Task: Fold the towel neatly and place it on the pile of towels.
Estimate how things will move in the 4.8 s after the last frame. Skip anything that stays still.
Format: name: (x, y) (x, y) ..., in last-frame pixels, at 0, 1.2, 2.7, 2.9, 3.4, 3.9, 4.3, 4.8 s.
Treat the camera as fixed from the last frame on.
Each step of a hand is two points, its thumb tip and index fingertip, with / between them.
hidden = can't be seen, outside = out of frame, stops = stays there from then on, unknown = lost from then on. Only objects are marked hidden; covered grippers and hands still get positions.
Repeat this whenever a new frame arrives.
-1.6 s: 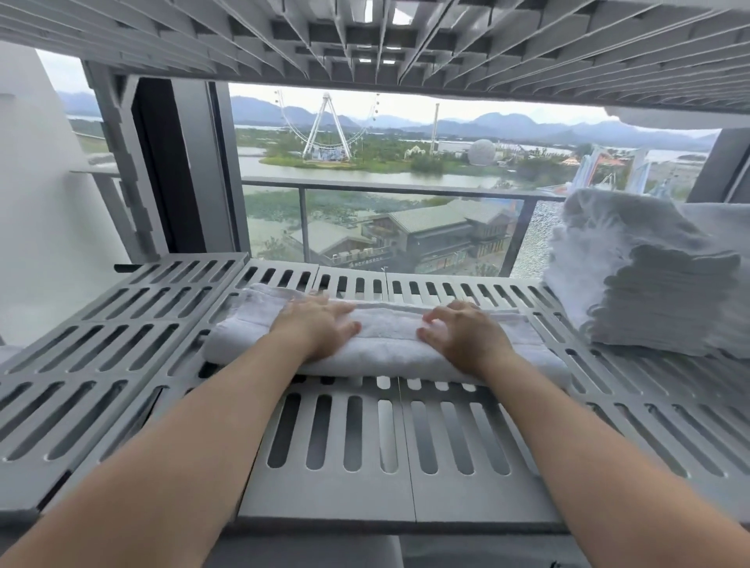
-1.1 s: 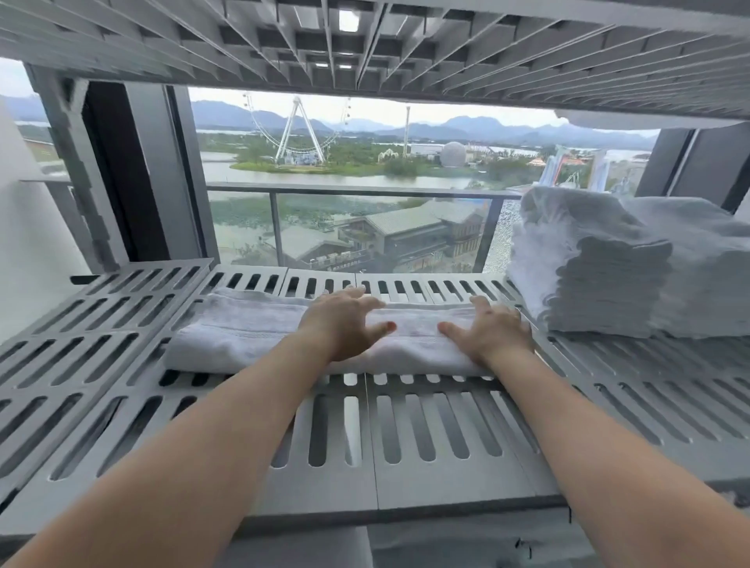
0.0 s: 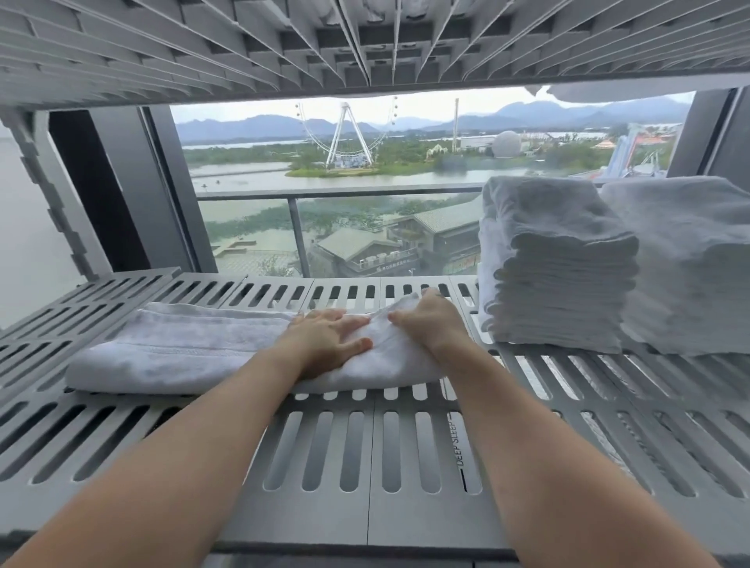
white towel: (260, 349) (166, 354) (175, 351) (178, 348) (218, 368) (217, 399) (425, 368) outside
left hand: (369, 339)/(366, 315) (133, 331)/(152, 321) (173, 313)/(194, 303) (178, 315)/(192, 295) (186, 358)/(203, 325) (198, 418)/(212, 345) (409, 396)/(398, 292) outside
right hand: (393, 311)/(421, 300) (138, 272)/(171, 249) (165, 339)/(206, 318) (172, 344)/(200, 326) (246, 340)/(297, 331) (241, 415)/(278, 325) (495, 417)/(546, 295) outside

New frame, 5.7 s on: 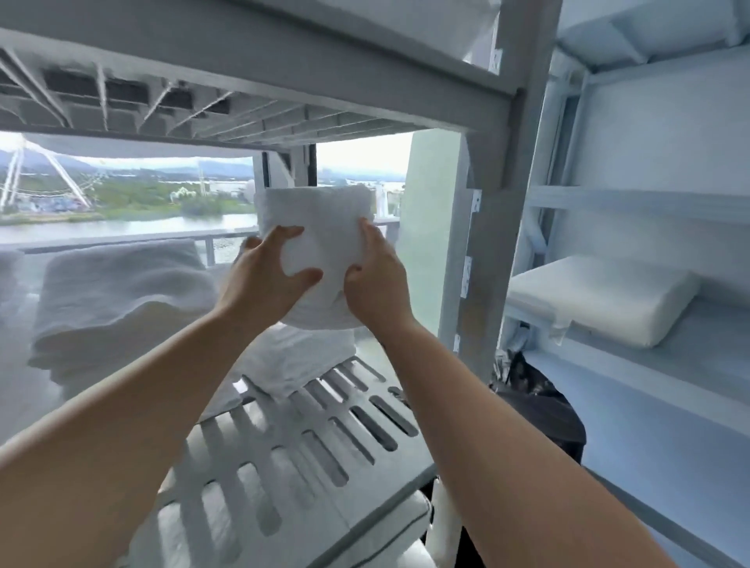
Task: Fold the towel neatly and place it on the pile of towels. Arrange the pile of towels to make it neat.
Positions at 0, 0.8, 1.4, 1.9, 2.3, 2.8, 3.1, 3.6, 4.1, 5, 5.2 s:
white towel: (319, 254) (291, 255) (277, 260) (284, 269) (283, 265) (276, 266) (282, 267) (278, 264) (277, 264) (282, 263) (287, 267)
stack of folded white towels: (299, 351) (299, 351) (299, 351) (299, 351) (301, 322) (290, 324) stops
left hand: (318, 271)/(296, 225) (289, 251)/(260, 235) (272, 226)/(249, 252) (295, 265)/(275, 252) (300, 271)/(280, 261) (295, 271)/(277, 267) (293, 247)/(274, 245) (300, 262)/(282, 255) (260, 220)/(240, 232) (272, 231)/(259, 231) (289, 250)/(273, 251)
right hand: (361, 273)/(363, 221) (330, 248)/(335, 211) (327, 265)/(313, 250) (354, 258)/(337, 285) (336, 267)/(322, 290) (330, 272)/(312, 290) (319, 260)/(292, 285) (298, 267)/(285, 276) (312, 239)/(310, 261) (242, 346)/(266, 287) (241, 341)/(263, 285)

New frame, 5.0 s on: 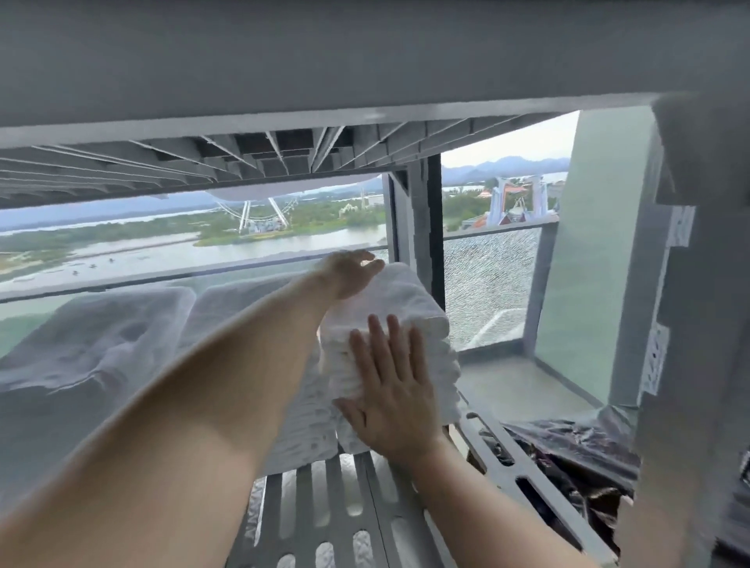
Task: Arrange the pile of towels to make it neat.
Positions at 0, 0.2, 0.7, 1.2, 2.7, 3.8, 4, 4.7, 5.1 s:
left hand: (381, 261)/(372, 259) (401, 280)/(389, 279) (401, 271)/(375, 282) (411, 270)/(382, 287) (405, 290)/(390, 289) (251, 329)/(231, 296) (259, 329)/(231, 293) (242, 310)/(232, 310) (259, 302)/(239, 301)
right hand: (338, 392)/(363, 329) (337, 386)/(362, 326) (340, 395)/(362, 337) (340, 393)/(361, 336) (344, 391)/(367, 335) (212, 444)/(246, 362) (216, 441)/(249, 363) (198, 437)/(236, 359) (200, 421)/(244, 364)

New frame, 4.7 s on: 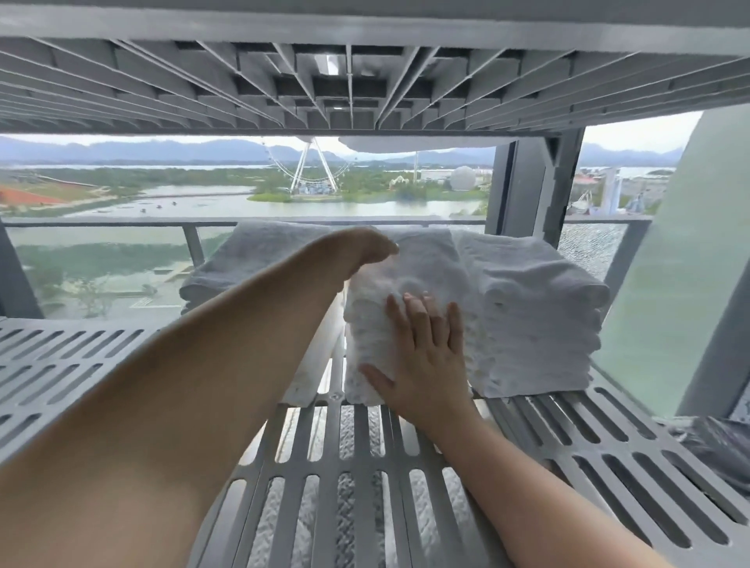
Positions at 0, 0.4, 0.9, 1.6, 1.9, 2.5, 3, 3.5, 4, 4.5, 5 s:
stack of folded white towels: (252, 293) (252, 293) (252, 293) (252, 293) (252, 293) (256, 312) (267, 311) (290, 316) (292, 318) (300, 325) (303, 334)
left hand: (398, 253)/(378, 253) (397, 249)/(370, 247) (399, 255)/(376, 252) (369, 263)/(369, 268) (279, 228)/(276, 227) (216, 256)/(221, 251) (238, 264)/(252, 287) (258, 276)/(269, 280) (245, 242)/(271, 258) (271, 260)/(283, 269) (253, 250)/(281, 268)
right hand: (365, 356)/(401, 295) (362, 343)/(399, 301) (369, 347)/(403, 299) (371, 345)/(402, 297) (338, 355)/(367, 297) (186, 337)/(233, 269) (206, 360)/(250, 295) (235, 356)/(276, 296) (226, 310)/(267, 272) (259, 234)/(283, 247) (265, 248)/(283, 245)

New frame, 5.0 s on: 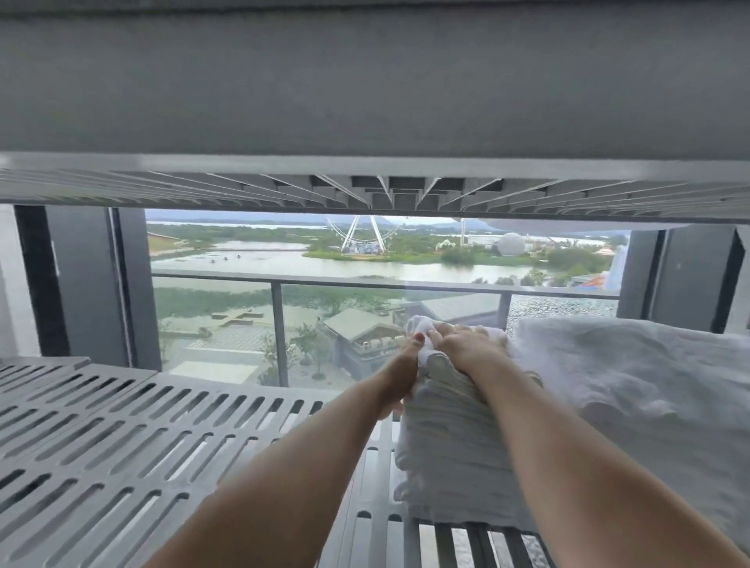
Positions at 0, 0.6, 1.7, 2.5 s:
stack of folded white towels: (459, 427) (468, 418) (472, 411) (472, 409)
left hand: (421, 331)/(439, 349) (427, 332)/(440, 340) (425, 349)/(467, 378) (431, 394)/(422, 366)
right hand: (429, 328)/(435, 324) (453, 343)/(457, 350) (434, 490)/(472, 396) (430, 483)/(471, 398)

